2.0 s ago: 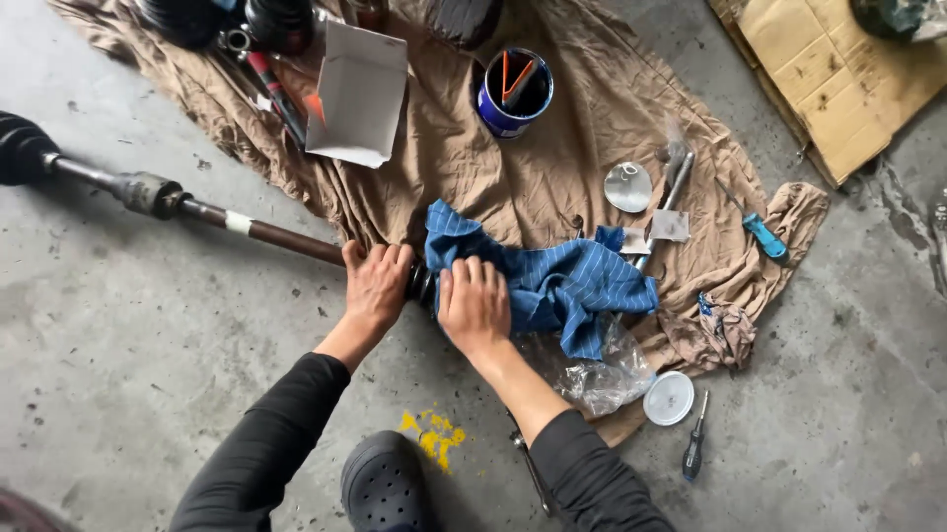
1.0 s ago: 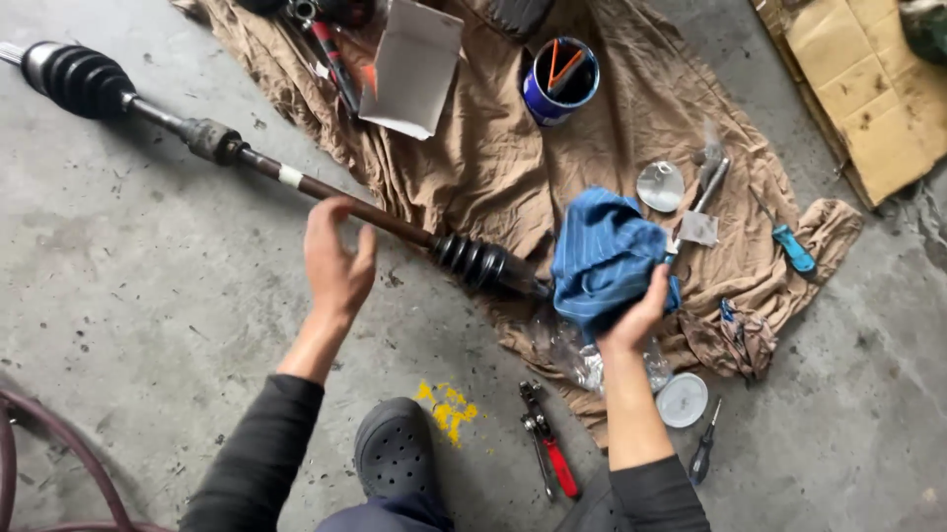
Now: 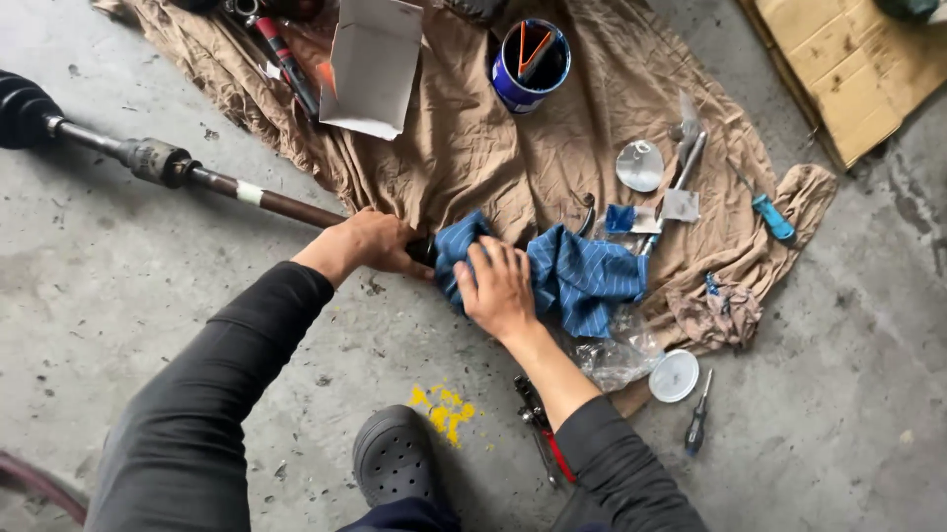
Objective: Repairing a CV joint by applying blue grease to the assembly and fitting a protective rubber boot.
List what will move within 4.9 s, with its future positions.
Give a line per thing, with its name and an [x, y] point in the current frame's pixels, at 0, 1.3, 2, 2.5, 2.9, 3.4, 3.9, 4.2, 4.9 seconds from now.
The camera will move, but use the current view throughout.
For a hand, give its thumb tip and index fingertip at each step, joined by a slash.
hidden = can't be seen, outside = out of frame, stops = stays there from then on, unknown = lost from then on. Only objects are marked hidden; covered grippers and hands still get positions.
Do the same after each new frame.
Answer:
CV axle shaft with black rubber boots: [275, 202] [258, 213] [260, 215] [257, 221] [257, 225] [253, 231] [251, 229] [246, 231] [252, 236]
blue striped rag: [547, 273] [553, 272] [536, 274] [541, 273] [540, 277] [531, 270] [532, 279] [555, 275] [634, 295]
left hand: [428, 281]/[411, 249] [415, 278]/[399, 232] [422, 285]/[406, 237] [422, 287]/[407, 245] [422, 293]/[407, 244] [418, 296]/[403, 251] [420, 299]/[404, 245] [417, 301]/[398, 249] [421, 304]/[404, 262]
right hand: [461, 267]/[470, 249] [482, 240]/[492, 219] [481, 246]/[485, 230] [492, 289]/[484, 275] [498, 283]/[499, 270] [497, 228]/[495, 208] [503, 305]/[492, 304] [566, 265]/[557, 263] [718, 251]/[680, 241]

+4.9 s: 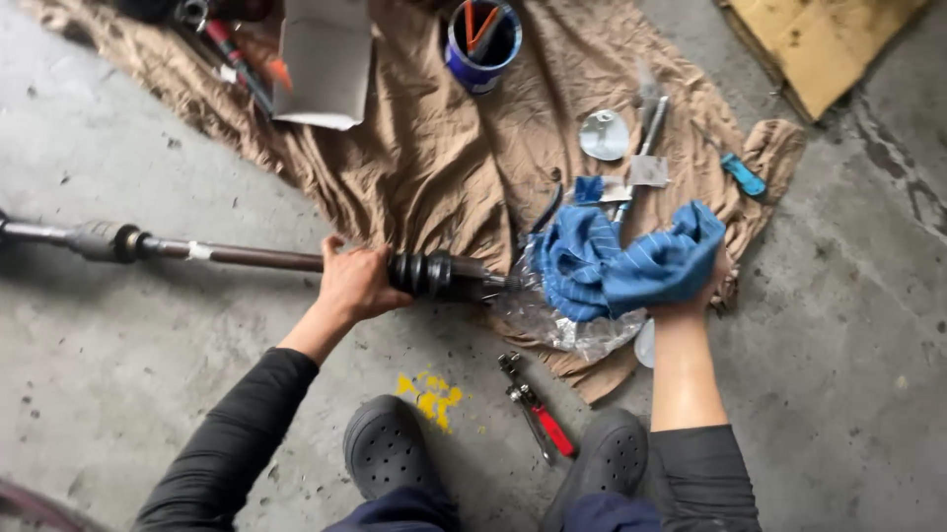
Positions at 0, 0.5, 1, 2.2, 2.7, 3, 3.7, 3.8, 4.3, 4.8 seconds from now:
CV axle shaft with black rubber boots: [226, 254] [210, 238] [228, 241] [230, 235] [235, 188] [238, 193] [238, 186] [234, 197] [235, 181] [242, 166]
blue striped rag: [621, 266] [606, 254] stops
left hand: [408, 299]/[385, 259] [404, 284]/[379, 253] [416, 255]/[384, 235] [430, 273]/[416, 222] [425, 217]/[428, 174] [430, 224]/[434, 176] [427, 218]/[425, 182] [422, 224]/[420, 187] [416, 227]/[433, 168] [426, 248]/[440, 185]
right hand: [702, 213]/[663, 205] [542, 260]/[559, 225] [484, 269]/[492, 225] [489, 272]/[491, 233] [488, 227]/[496, 195] [487, 227]/[489, 189] [486, 228]/[485, 192] [487, 225]/[487, 192] [490, 216]/[491, 199] [497, 232]/[499, 219]

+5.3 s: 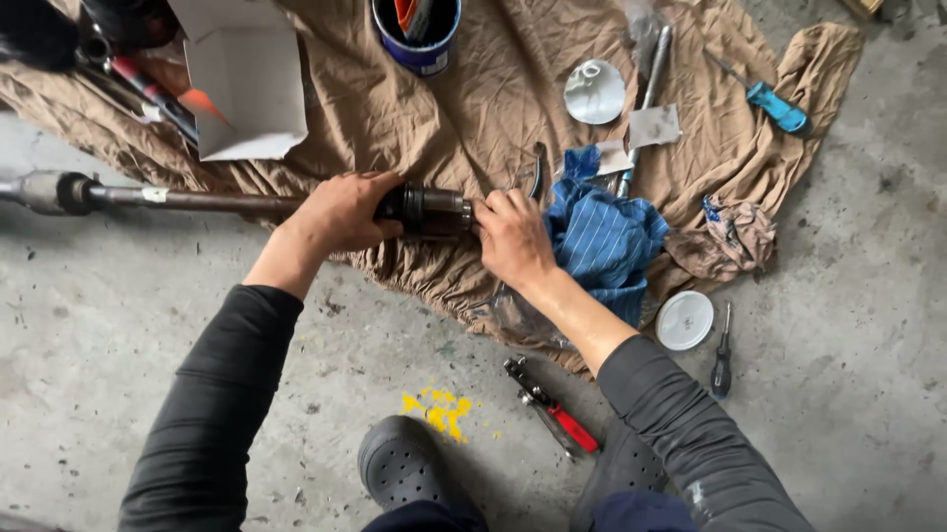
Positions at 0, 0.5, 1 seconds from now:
blue striped rag: [604, 239] [604, 239] [533, 285]
left hand: [397, 228]/[400, 178] [402, 282]/[363, 224] [488, 351]/[476, 289]
right hand: [480, 224]/[474, 201] [583, 328]/[563, 297] [573, 340]/[551, 311]

